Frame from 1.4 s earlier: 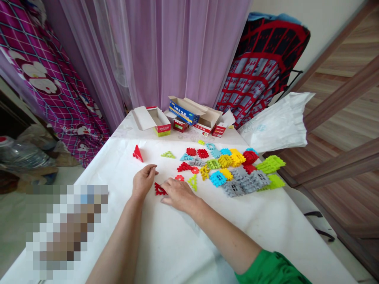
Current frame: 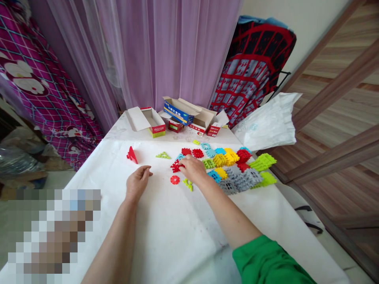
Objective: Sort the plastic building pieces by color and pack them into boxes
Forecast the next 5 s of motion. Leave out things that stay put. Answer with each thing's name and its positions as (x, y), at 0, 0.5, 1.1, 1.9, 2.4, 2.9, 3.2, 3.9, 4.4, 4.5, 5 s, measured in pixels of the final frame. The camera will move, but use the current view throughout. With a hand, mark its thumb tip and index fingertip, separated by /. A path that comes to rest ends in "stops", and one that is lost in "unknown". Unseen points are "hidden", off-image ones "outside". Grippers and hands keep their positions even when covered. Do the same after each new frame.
red triangle piece: (175, 166) (177, 168) (171, 168) (168, 169) (168, 167) (172, 167) stops
red round gear piece: (175, 180) (175, 180) (175, 180) (175, 180) (175, 180) (175, 180) (173, 180) (190, 168) stops
right hand: (179, 167)/(178, 168) (182, 169)/(180, 168) (178, 169)/(176, 170) (175, 169)/(174, 170) (176, 169)/(175, 169) (174, 182)/(178, 178) (174, 184)/(174, 180) (188, 173)/(192, 169) (199, 166)/(198, 165) (206, 166)/(201, 167) (203, 172)/(200, 173)

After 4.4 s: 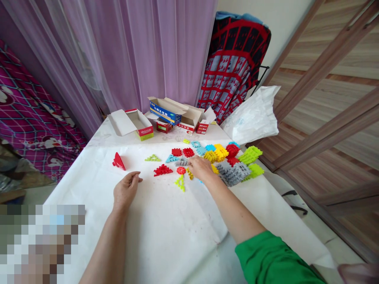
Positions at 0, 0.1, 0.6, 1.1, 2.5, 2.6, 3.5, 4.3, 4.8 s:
yellow triangle piece: (190, 173) (190, 173) (190, 173) (187, 173) (188, 193) (188, 193) (187, 195) (187, 172) (187, 174)
yellow triangle piece: hidden hidden hidden hidden (190, 168) (191, 168) (188, 192) hidden hidden
right hand: (190, 166)/(189, 165) (197, 165)/(192, 166) (195, 172)/(192, 173) (190, 175)/(189, 174) (195, 171)/(193, 172) (196, 169)/(195, 171) (193, 193)/(189, 196) (192, 173)/(189, 174) (191, 175)/(189, 175)

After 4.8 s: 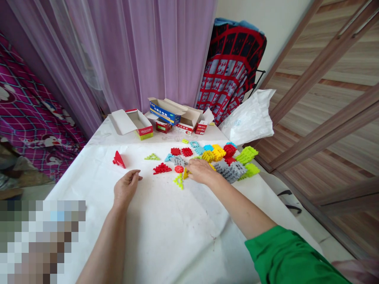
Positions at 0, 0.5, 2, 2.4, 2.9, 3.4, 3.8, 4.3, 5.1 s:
lime green triangle piece: (179, 181) (167, 185) stops
red roof-shaped piece: (118, 160) (118, 160) (118, 160) (118, 160) (118, 160) (118, 160) (118, 160) (141, 153) (169, 144)
left hand: (137, 174)/(139, 172) (137, 173)/(139, 172) (137, 173)/(139, 172) (137, 173)/(139, 172) (137, 174)/(138, 172) (137, 174)/(136, 172) (127, 170)/(120, 169) unknown
right hand: (189, 174)/(187, 174) (169, 187)/(171, 186) (184, 165)/(178, 159) (184, 162)/(180, 156) (179, 189)/(174, 190) (180, 194)/(176, 195) stops

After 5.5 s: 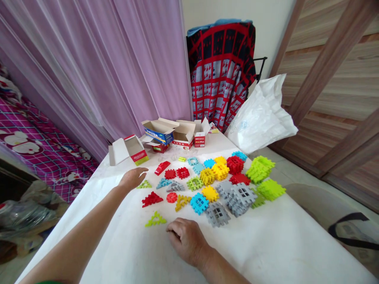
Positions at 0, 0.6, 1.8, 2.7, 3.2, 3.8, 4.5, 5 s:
lime green triangle piece: (144, 185) hidden (146, 186) (157, 219) (160, 212) stops
small lime green piece: (182, 159) (183, 159) (158, 180) stops
left hand: (146, 172)/(149, 171) (184, 162)/(184, 156) (142, 191)/(143, 189) (155, 226)/(156, 219) (159, 217)/(159, 209) (148, 216)/(148, 210) (147, 216)/(148, 214) (148, 218)/(148, 215)

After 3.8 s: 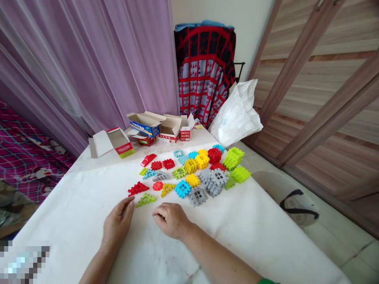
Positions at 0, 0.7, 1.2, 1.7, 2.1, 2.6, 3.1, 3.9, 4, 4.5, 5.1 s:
red and green cardboard box: (117, 143) (117, 143) (117, 143) (117, 143) (117, 143) (117, 143) (117, 143) (117, 143) (117, 142) (116, 146) (81, 206)
left hand: (134, 204)/(134, 200) (133, 204)/(134, 203) (134, 206)/(134, 204) (132, 205)/(133, 204) (130, 203)/(133, 204) (131, 202)/(134, 205) (121, 199)/(129, 203) (123, 153)/(122, 143) (124, 152)/(123, 144) (117, 157)/(112, 157) (82, 242)/(88, 241)

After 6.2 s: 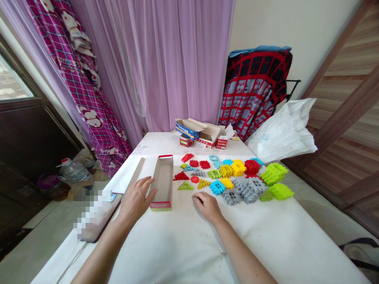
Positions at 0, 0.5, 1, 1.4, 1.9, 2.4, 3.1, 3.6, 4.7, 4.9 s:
red and green cardboard box: (162, 181) (163, 182) (161, 180) (160, 174) stops
left hand: (155, 189)/(155, 180) (149, 193)/(158, 181) (181, 207)/(183, 195) (166, 199)/(170, 198) (184, 218)/(188, 209) (186, 206)/(187, 201) (188, 199)/(187, 199) stops
right hand: (196, 198)/(191, 199) (197, 198)/(192, 199) (196, 198)/(192, 199) (197, 198)/(192, 198) (201, 196)/(196, 195) (206, 205)/(201, 204) (205, 207)/(200, 206) (206, 207)/(200, 207) (268, 217)/(261, 212) (274, 207)/(272, 197)

